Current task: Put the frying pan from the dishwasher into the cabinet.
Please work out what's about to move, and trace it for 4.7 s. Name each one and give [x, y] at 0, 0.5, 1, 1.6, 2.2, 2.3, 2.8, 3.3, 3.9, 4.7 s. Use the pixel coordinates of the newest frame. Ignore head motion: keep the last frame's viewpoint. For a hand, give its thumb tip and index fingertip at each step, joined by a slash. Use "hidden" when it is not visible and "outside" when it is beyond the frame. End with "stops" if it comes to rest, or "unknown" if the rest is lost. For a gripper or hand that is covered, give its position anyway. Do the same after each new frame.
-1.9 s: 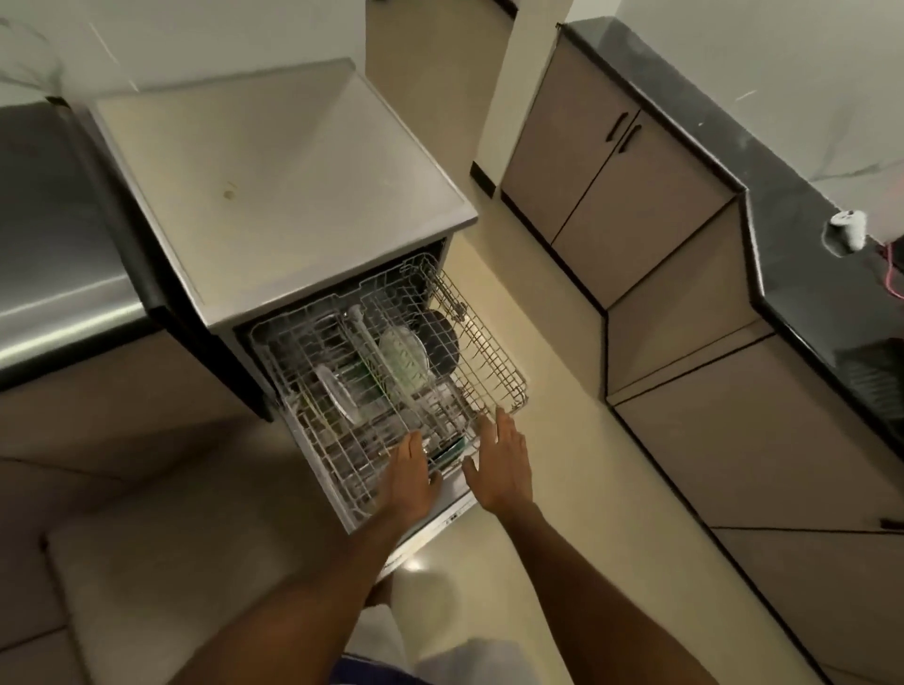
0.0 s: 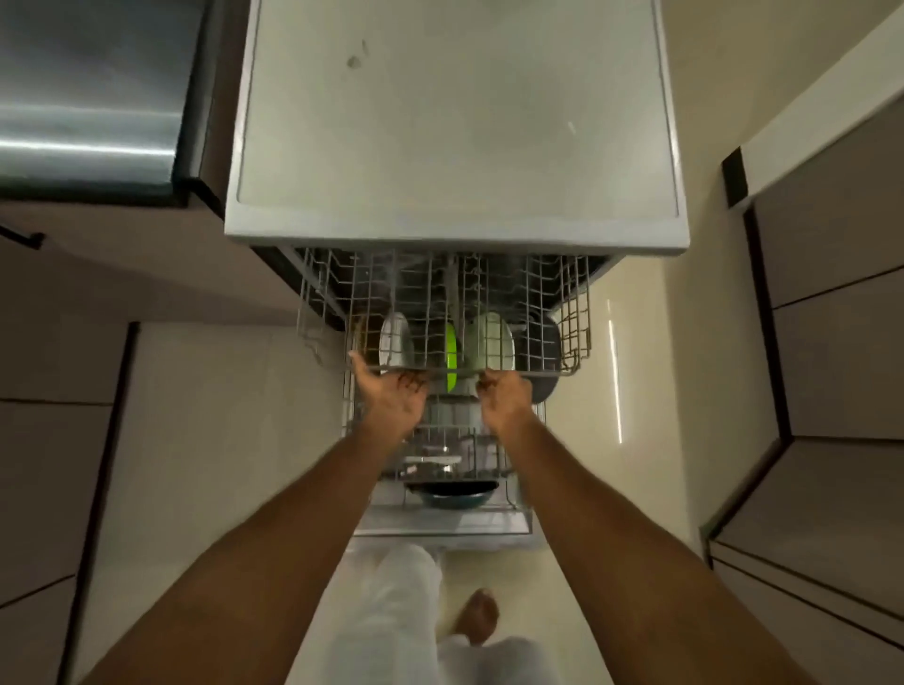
wire upper dishwasher rack: [445, 308] [447, 274] [451, 273] [446, 267] [446, 267] [446, 267] [446, 267] hidden hidden hidden
right hand: [484, 380]/[487, 372] [486, 298]/[487, 284] [485, 295]/[484, 288] [459, 365]/[481, 336] [462, 483]/[496, 421] [446, 524]/[488, 449] outside unknown

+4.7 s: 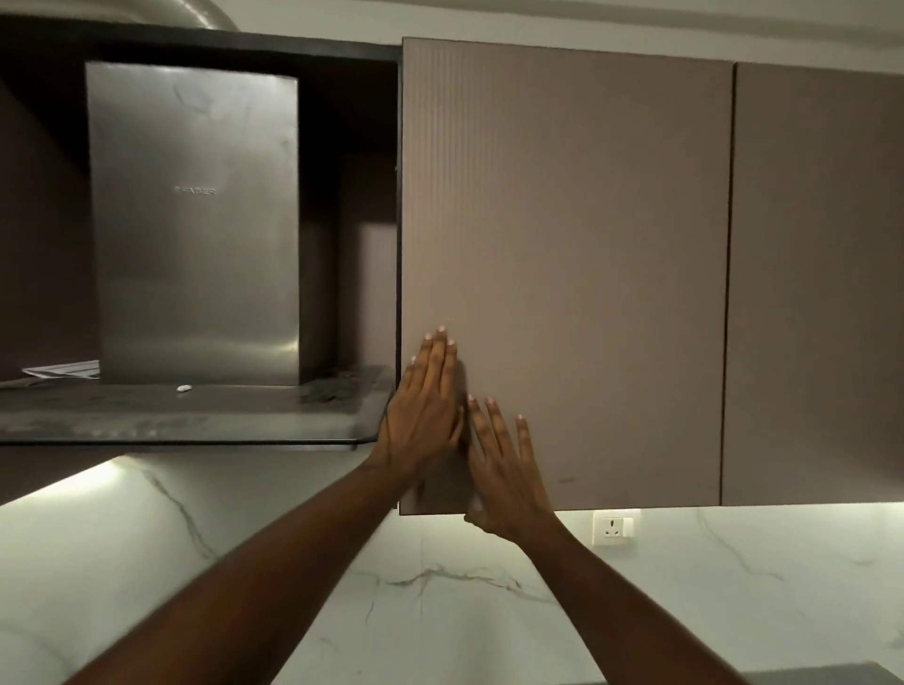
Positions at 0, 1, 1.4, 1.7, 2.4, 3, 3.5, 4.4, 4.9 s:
brown cabinet door with white inside: [565, 275] [600, 275] [613, 261] [694, 237] outside outside outside outside hidden
left hand: [467, 397]/[445, 345] [466, 354]/[396, 306] [488, 371]/[443, 346] [589, 386]/[551, 375] outside outside outside unknown
right hand: [462, 517]/[468, 422] [483, 553]/[462, 461] [526, 420]/[558, 357] [571, 362]/[611, 280] outside outside outside unknown

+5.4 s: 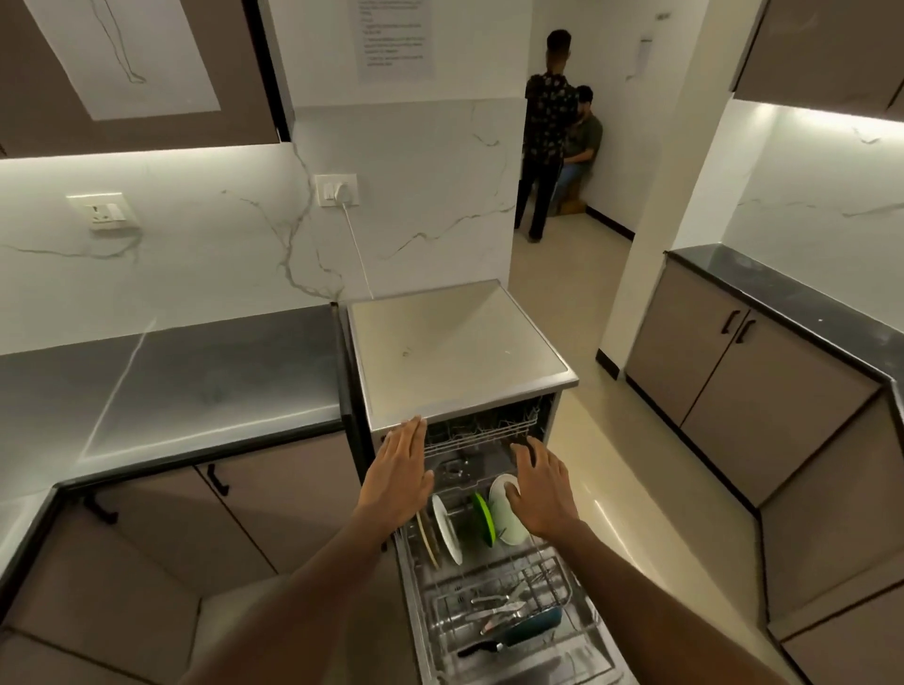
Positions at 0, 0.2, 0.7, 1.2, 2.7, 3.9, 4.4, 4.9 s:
teal frying pan: [525, 626] [525, 626] [525, 626] [525, 626] [513, 479] [121, 419] hidden hidden
left hand: [434, 469]/[420, 417] [463, 478]/[443, 427] [489, 536]/[464, 489] [499, 589]/[487, 552] [522, 493]/[506, 487] [5, 411]/outside unknown
right hand: [504, 482]/[515, 446] [533, 485]/[538, 447] [555, 540]/[552, 502] [528, 593]/[526, 575] [549, 513]/[568, 472] [298, 392]/[302, 369] outside outside

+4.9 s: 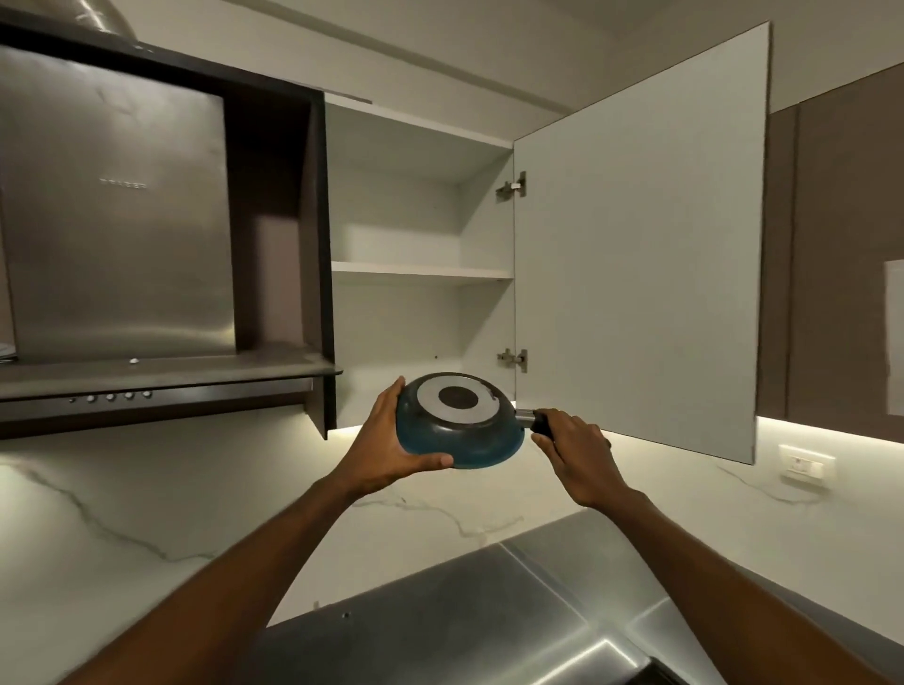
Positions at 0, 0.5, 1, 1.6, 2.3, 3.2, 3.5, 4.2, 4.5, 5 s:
teal frying pan: [458, 419] [442, 310] [409, 235] [406, 255] [404, 258] [406, 257] [408, 257] stops
left hand: [450, 458]/[410, 378] [448, 342]/[411, 281] [421, 241]/[387, 224] [408, 255]/[379, 261] [410, 257]/[374, 264] [412, 257]/[373, 267] [411, 254]/[377, 264] [428, 295]/[416, 260] [453, 348]/[440, 314] [522, 458]/[508, 420]
right hand: [535, 431]/[538, 420] [492, 321]/[493, 311] [453, 243]/[452, 245] [443, 261]/[442, 266] [441, 263]/[443, 270] [441, 266]/[440, 271] [439, 266]/[439, 267] [459, 285]/[463, 263] [470, 355]/[473, 328] [550, 465]/[564, 432]

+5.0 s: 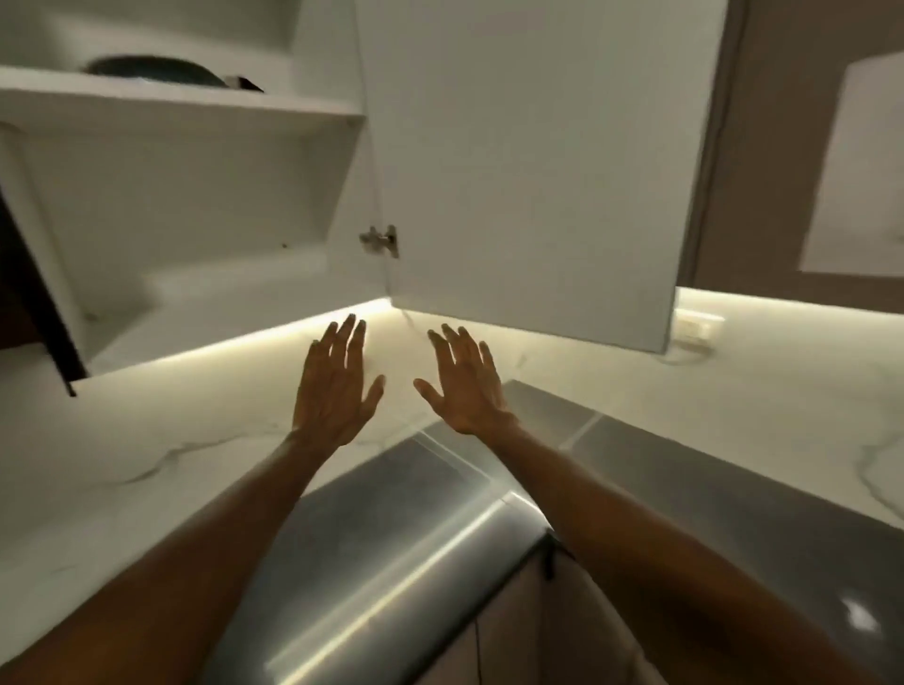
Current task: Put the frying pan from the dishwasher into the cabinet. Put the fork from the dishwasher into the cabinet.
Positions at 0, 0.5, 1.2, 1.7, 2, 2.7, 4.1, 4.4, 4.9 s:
left hand: [381, 377]/[359, 327] [626, 656]/[605, 567] outside outside outside outside outside outside outside
right hand: [420, 379]/[438, 333] outside/[724, 656] outside outside outside outside outside outside outside

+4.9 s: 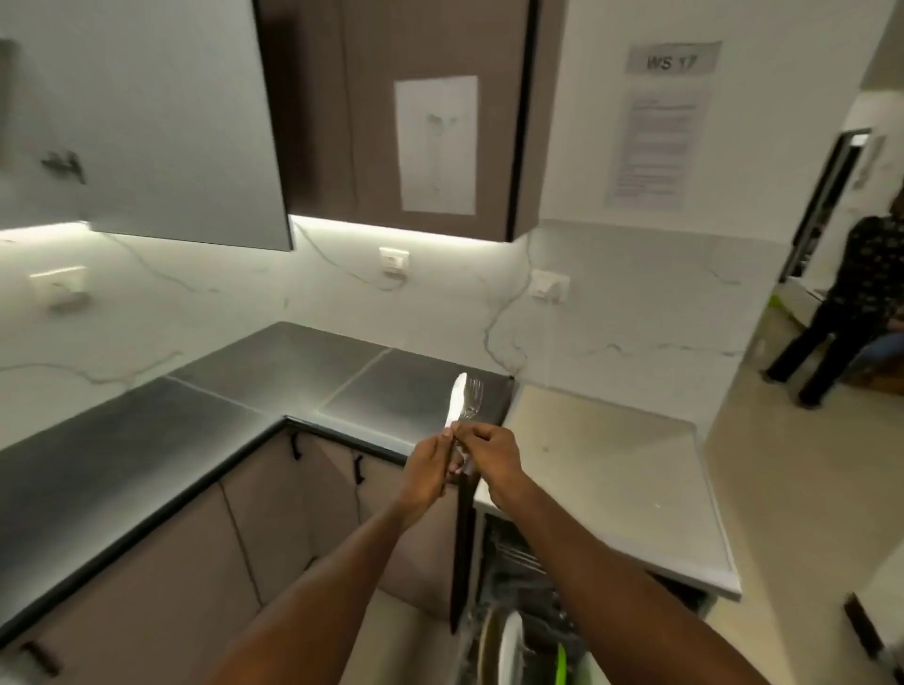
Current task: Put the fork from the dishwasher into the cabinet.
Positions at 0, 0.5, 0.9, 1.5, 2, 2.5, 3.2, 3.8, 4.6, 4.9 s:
steel fork: [469, 412] [226, 340] [83, 258] [1, 184] [12, 191] [12, 195] [9, 194] [12, 191] [27, 194] [27, 194]
steel fork: [465, 414] [210, 341] [47, 280] outside outside outside outside outside outside outside
steel table knives: [453, 411] [187, 343] [28, 275] outside outside outside outside outside outside outside
left hand: [448, 429]/[460, 460] [200, 354]/[216, 377] [60, 306]/[67, 309] outside outside outside outside outside outside outside
right hand: [452, 428]/[449, 434] [208, 353]/[210, 372] [87, 259]/[66, 277] [20, 207]/[10, 208] [13, 197]/[20, 192] [26, 205]/[22, 207] [7, 201]/[30, 208] outside/[6, 197] outside outside

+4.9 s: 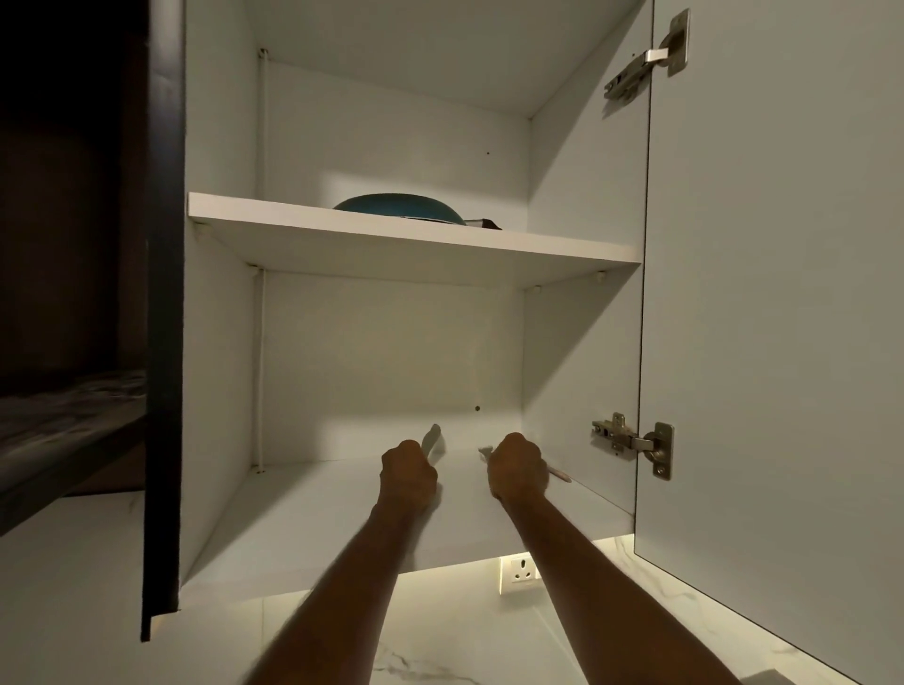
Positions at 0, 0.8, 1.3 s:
right hand: [490, 457]/[501, 460] [483, 463]/[496, 464] [446, 454]/[445, 462]

